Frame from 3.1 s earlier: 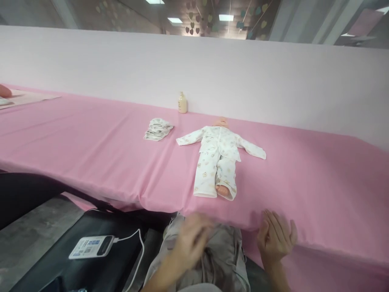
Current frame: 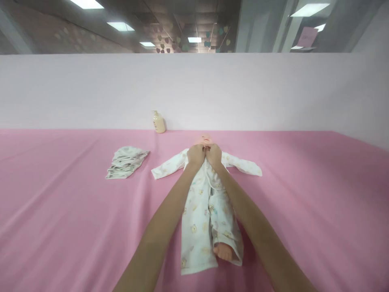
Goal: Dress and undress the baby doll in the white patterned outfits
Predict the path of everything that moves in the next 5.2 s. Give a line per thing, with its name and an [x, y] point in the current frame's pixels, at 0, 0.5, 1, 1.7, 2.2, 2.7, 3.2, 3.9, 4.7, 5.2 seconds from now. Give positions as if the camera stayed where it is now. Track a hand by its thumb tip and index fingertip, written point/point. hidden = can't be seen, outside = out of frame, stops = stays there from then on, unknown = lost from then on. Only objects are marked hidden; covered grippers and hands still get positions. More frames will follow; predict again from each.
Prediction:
left hand: [204, 147]/[203, 150] [204, 147]/[205, 149] [206, 145]/[205, 145] [203, 146]/[205, 147] [207, 154]/[205, 158] [203, 155]/[205, 158] [202, 157]/[203, 158] [203, 156]/[203, 159] [204, 171]/[203, 170] [205, 168]/[205, 168]
right hand: [208, 148]/[204, 147] [210, 149]/[208, 145] [213, 146]/[214, 145] [208, 147]/[205, 144] [208, 149]/[207, 146] [208, 157]/[201, 150] [206, 158]/[202, 151] [208, 154]/[206, 148] [209, 169]/[208, 169] [210, 167]/[209, 169]

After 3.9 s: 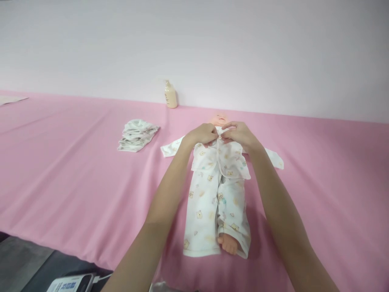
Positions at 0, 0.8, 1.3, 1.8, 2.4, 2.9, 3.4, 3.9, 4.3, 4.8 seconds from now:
left hand: [218, 139]/[217, 142] [218, 156]/[216, 155] [218, 154]/[218, 153] [219, 152]/[219, 151] [219, 152]/[219, 152] [217, 151]/[216, 151] [218, 151]/[218, 151] [214, 149]/[221, 149] [215, 148]/[220, 143] [204, 139]/[208, 133]
right hand: [223, 137]/[222, 130] [224, 155]/[221, 155] [225, 153]/[223, 154] [226, 154]/[229, 155] [227, 152]/[224, 153] [224, 152]/[227, 153] [227, 154]/[223, 151] [225, 150]/[223, 143] [225, 140]/[223, 142] [232, 141]/[234, 133]

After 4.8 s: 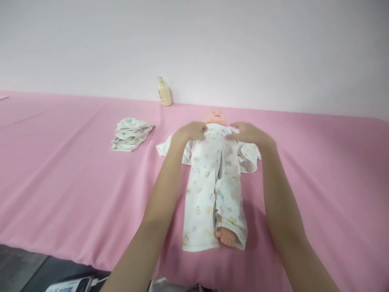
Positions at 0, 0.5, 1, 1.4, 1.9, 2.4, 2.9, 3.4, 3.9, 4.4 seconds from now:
white patterned baby shirt: [216, 143] [220, 160] stops
white patterned baby pants: [215, 195] [214, 189] [217, 197] [217, 203] [219, 209] [222, 219] [219, 243] outside outside outside
left hand: [200, 136]/[204, 130] [200, 150]/[205, 142] [207, 172]/[205, 165] [216, 205]/[207, 178] [225, 215]/[216, 191] [214, 241]/[219, 215] [214, 258]/[215, 252] outside unknown
right hand: [228, 137]/[229, 129] [217, 151]/[221, 139] [227, 169]/[223, 164] [220, 200]/[225, 174] [224, 204]/[229, 195] [231, 238]/[230, 220] [240, 280]/[230, 278] outside outside outside

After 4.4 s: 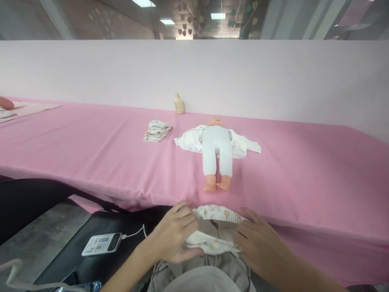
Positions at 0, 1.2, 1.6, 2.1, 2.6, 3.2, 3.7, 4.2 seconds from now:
white patterned baby pants: [215, 229] [215, 199] [211, 212] [215, 211] [208, 211] [225, 201] [199, 221] [152, 146]
left hand: [205, 248]/[194, 235] [205, 205]/[205, 193] [203, 196]/[197, 174] [207, 198]/[204, 194] [205, 202]/[196, 188] [222, 242]/[224, 233] [180, 211]/[203, 211] [146, 145]/[144, 148]
right hand: [240, 242]/[241, 252] [213, 201]/[216, 194] [226, 198]/[228, 190] [227, 194]/[223, 193] [218, 201]/[222, 190] [234, 152]/[235, 146] [207, 285]/[201, 279] [212, 261]/[213, 261]

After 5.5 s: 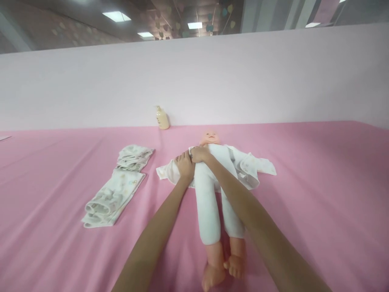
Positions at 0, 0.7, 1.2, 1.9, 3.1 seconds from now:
baby doll with white cloth body: [215, 166] [219, 169] [228, 167] [223, 168] [168, 141]
white patterned baby shirt: [216, 168] [214, 170] [210, 171] [210, 175] [210, 175]
left hand: [191, 157]/[190, 153] [177, 157]/[180, 152] [178, 160]/[180, 153] [218, 158]/[204, 148] [165, 145]/[155, 132]
right hand: [192, 158]/[191, 154] [205, 152]/[203, 142] [221, 143]/[224, 132] [237, 161]/[234, 153] [177, 140]/[174, 143]

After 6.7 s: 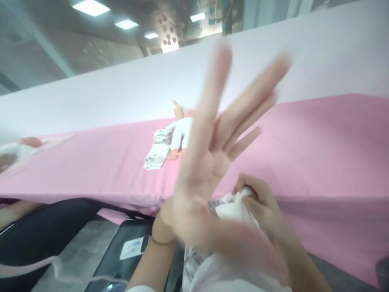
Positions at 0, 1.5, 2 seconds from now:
white patterned baby shirt: [238, 216] [234, 212] [231, 219]
left hand: [276, 168]/[230, 80] [196, 189]/[194, 202] [196, 217]/[207, 206]
right hand: [244, 200]/[246, 199] [274, 216]/[271, 227] unknown

